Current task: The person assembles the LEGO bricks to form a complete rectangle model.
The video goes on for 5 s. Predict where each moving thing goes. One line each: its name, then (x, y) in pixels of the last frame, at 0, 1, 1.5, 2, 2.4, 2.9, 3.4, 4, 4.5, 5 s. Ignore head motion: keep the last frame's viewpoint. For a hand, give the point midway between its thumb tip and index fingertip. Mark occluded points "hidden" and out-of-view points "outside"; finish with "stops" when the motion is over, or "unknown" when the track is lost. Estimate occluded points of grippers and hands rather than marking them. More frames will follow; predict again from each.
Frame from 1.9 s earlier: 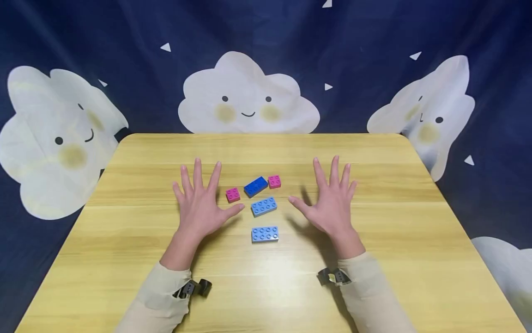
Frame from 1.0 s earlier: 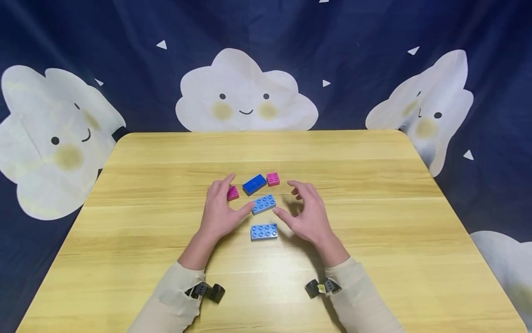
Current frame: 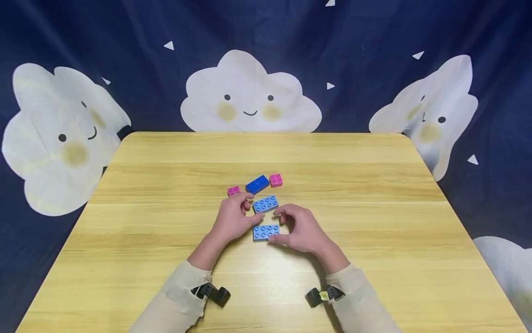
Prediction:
light blue 2x4 brick: (266, 232) (267, 232) (270, 231) (274, 228) (280, 225) (284, 221) (285, 218) (283, 215) (283, 212) (281, 210)
left hand: (257, 208) (258, 209) (256, 210) (255, 210) (253, 211) (251, 212) stops
right hand: (269, 229) (273, 236) (276, 235) (280, 233) (286, 230) (290, 226) (291, 222) (289, 219) (288, 215) (287, 213)

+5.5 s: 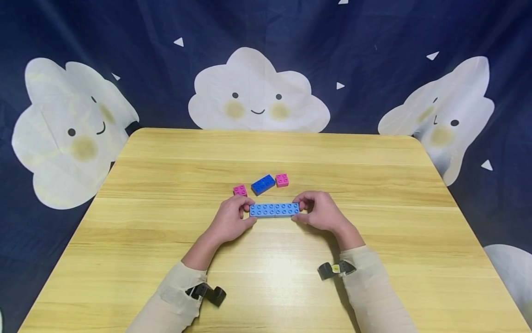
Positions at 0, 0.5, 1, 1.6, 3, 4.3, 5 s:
left hand: (253, 213) (253, 212) (254, 210) (257, 194) (256, 191) (257, 191) (260, 197)

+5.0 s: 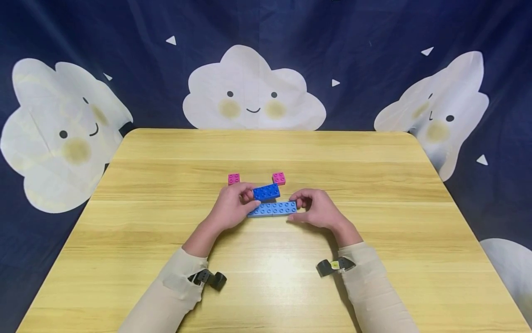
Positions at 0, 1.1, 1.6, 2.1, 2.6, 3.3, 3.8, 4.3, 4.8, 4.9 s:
dark blue 2x4 brick: (266, 192) (270, 203) stops
left hand: (256, 197) (261, 207) (261, 208) (262, 208) (263, 209) (262, 209) (263, 209) (262, 208) stops

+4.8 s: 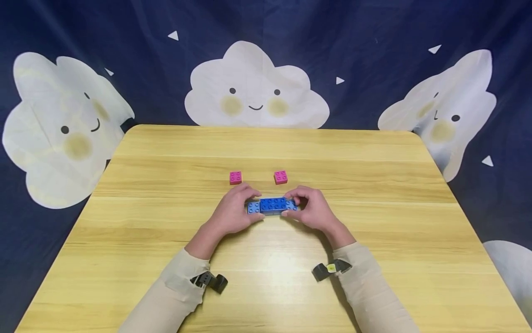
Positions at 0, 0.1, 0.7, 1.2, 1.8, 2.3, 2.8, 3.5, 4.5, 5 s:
right hand: (281, 208) (282, 208) (284, 196) (287, 187) (284, 179) (281, 177) (280, 178) (281, 179) stops

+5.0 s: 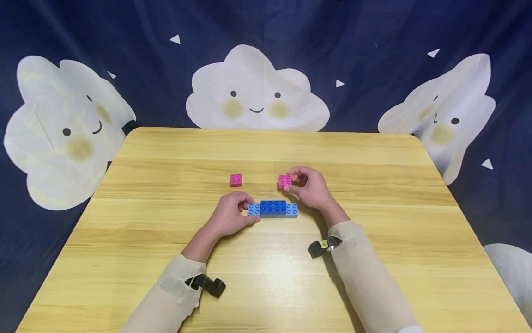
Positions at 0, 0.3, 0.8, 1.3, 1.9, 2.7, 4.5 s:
pink 2x2 brick: (285, 180) (286, 181) (291, 185) (295, 193) (294, 203) stops
right hand: (285, 182) (287, 182) (291, 187) (295, 196) (296, 208) (293, 209) (290, 212)

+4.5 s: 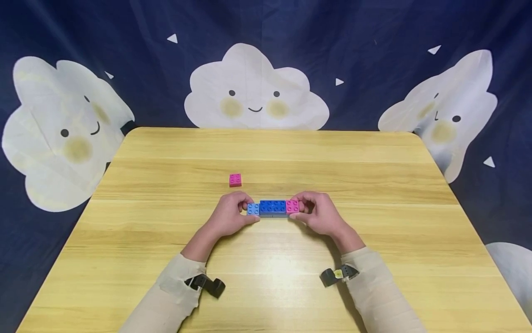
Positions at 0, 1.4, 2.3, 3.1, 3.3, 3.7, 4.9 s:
pink 2x2 brick: (235, 179) (235, 179) (235, 179) (237, 180) (237, 180) (240, 184) (250, 204)

